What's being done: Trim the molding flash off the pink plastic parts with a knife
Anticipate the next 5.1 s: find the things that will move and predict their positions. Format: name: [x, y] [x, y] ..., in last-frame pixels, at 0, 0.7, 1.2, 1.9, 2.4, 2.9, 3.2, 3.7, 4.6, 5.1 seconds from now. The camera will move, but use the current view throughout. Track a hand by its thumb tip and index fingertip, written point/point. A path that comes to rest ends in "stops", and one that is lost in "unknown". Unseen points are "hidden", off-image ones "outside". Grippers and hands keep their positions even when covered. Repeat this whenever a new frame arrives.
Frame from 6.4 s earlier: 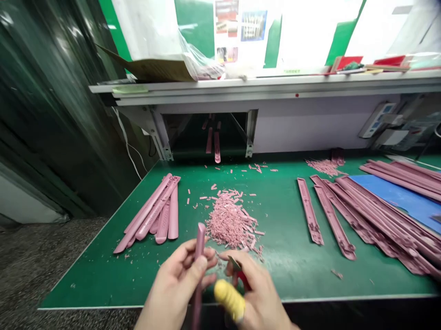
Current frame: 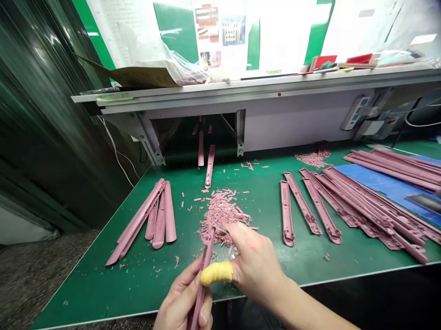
red-handled knife: [226, 233] [206, 318] [208, 313] outside [233, 272] [223, 292] [222, 289] [228, 294] [258, 212] [200, 177]
long pink plastic part: [203, 280] [138, 292] [106, 307] [135, 277] [145, 274] [140, 282] [172, 313] [142, 295] [258, 222] [276, 212]
long pink plastic part: [209, 167] [209, 167] [209, 167] [209, 167] [209, 167] [209, 167] [209, 167] [209, 167] [209, 167] [190, 178]
left hand: [200, 273]/[207, 256] [133, 241]/[148, 239] outside/[129, 284] [106, 243]/[103, 218] [169, 287]/[197, 268] [172, 293]/[199, 272] [187, 316]/[201, 284] [180, 298]/[202, 271] [214, 239]/[212, 221] [180, 236]/[182, 227]
right hand: [204, 264]/[223, 241] [217, 328]/[205, 311] [216, 322]/[208, 314] outside/[201, 326] [237, 287]/[226, 281] [223, 292]/[238, 295] [225, 286]/[236, 294] [222, 312]/[230, 289] [251, 215]/[253, 209] [190, 179]/[191, 177]

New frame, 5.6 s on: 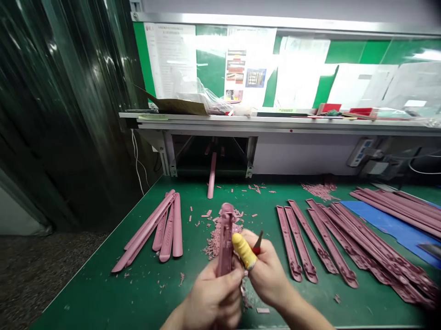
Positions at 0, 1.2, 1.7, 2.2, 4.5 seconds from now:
red-handled knife: [258, 246] [251, 274] [251, 273] [256, 259] hidden
long pink plastic part: [225, 252] hidden hidden hidden [190, 290]
right hand: [233, 241]/[241, 264] [247, 283]/[242, 273] [256, 283]/[251, 285] [262, 271]/[249, 283] outside

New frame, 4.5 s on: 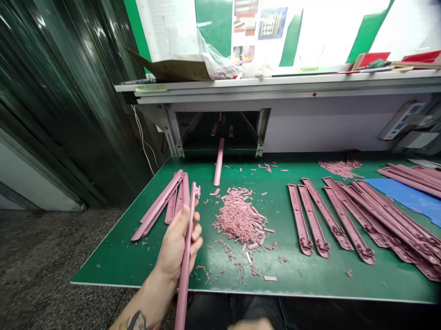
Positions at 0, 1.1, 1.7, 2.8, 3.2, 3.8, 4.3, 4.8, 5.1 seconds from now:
red-handled knife: hidden hidden [228, 250] [227, 279] [267, 285] [229, 270] [238, 270] [238, 256] [243, 245]
long pink plastic part: [186, 261] [194, 275] [211, 277] [133, 243] [193, 247] [173, 229] [187, 253] [201, 277] [207, 260]
left hand: [194, 206]/[198, 206] [203, 210]/[205, 204] [216, 250]/[217, 238] [101, 225]/[132, 200] [211, 261]/[200, 245] [186, 264]/[215, 256] unknown
right hand: [214, 314]/[210, 297] outside [220, 256]/[237, 261] [228, 294]/[221, 297] [233, 297]/[236, 294] [224, 279]/[241, 278] [240, 269]/[248, 275] [233, 258]/[245, 262] [230, 264]/[235, 248]

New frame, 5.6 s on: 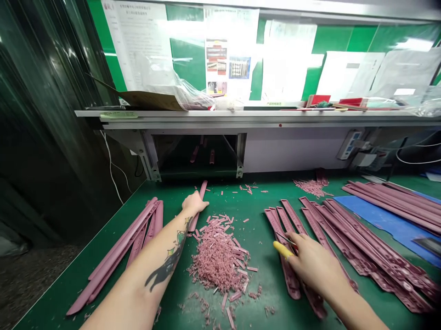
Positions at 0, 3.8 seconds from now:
red-handled knife: [287, 242] outside
long pink plastic part: [197, 206] outside
left hand: [208, 194]/[205, 192] [177, 289]/[182, 278]
right hand: [285, 248]/[284, 238] outside

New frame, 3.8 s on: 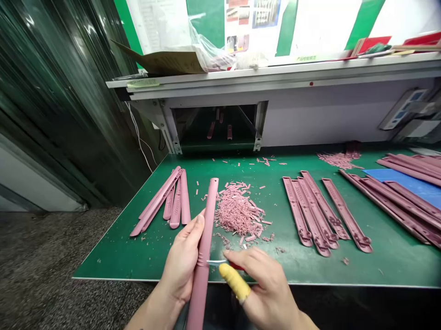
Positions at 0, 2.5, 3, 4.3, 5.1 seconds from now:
red-handled knife: [226, 263] [243, 234] hidden hidden [235, 274]
long pink plastic part: [203, 257] hidden [218, 260] [168, 258] [170, 229]
right hand: [229, 279]/[224, 262] [235, 241]/[237, 256] [243, 247]/[240, 248] [231, 296]/[230, 297] [229, 279]/[247, 278]

